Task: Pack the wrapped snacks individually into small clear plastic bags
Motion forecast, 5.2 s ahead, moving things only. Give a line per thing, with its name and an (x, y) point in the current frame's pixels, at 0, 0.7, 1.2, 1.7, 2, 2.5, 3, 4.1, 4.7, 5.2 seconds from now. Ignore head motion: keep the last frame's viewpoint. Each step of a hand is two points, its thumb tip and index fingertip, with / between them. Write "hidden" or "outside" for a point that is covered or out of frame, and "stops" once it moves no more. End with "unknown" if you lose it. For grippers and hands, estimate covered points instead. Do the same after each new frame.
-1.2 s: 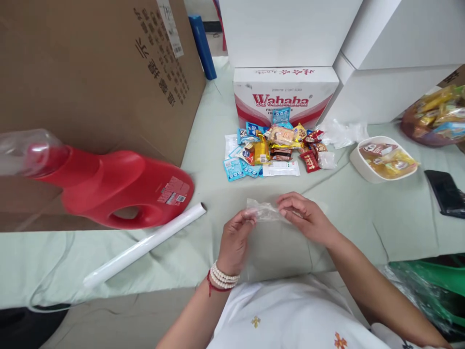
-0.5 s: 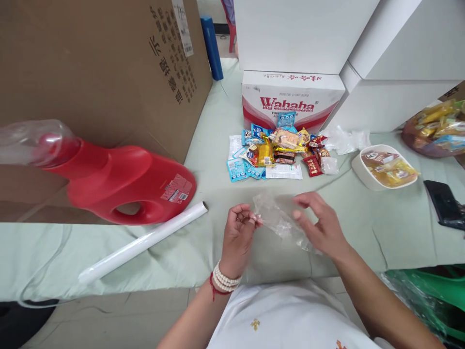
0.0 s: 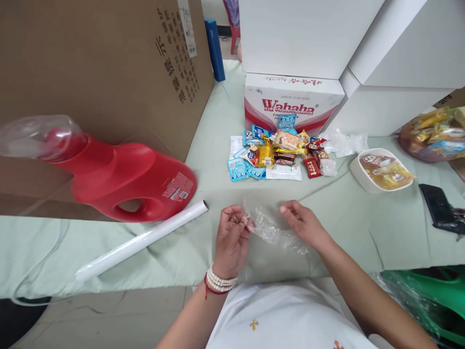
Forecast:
clear plastic wrap sheet: (273, 229) (275, 216) (277, 229) (284, 228) (286, 232) (283, 231) (283, 231) (283, 235) (283, 211) (281, 213)
pale orange wrapped biscuit: (288, 141) (288, 141) (288, 141) (288, 141) (288, 141) (294, 140) (283, 223) stops
left hand: (247, 221)/(239, 211) (236, 214)/(244, 225) (246, 212)/(241, 218) (247, 239)/(260, 242) (255, 238)/(253, 233) (257, 253)/(254, 221) (253, 251)/(252, 223) (246, 278)/(255, 267) (241, 202)/(242, 200) (260, 214)/(262, 202)
right hand: (280, 211)/(282, 215) (282, 216)/(284, 222) (312, 202)/(315, 207) (317, 205)/(320, 209) (322, 191)/(330, 200) (292, 153)/(295, 140) (291, 181)/(287, 177) (327, 274)/(315, 253) (317, 198)/(311, 195) (259, 181)/(257, 174)

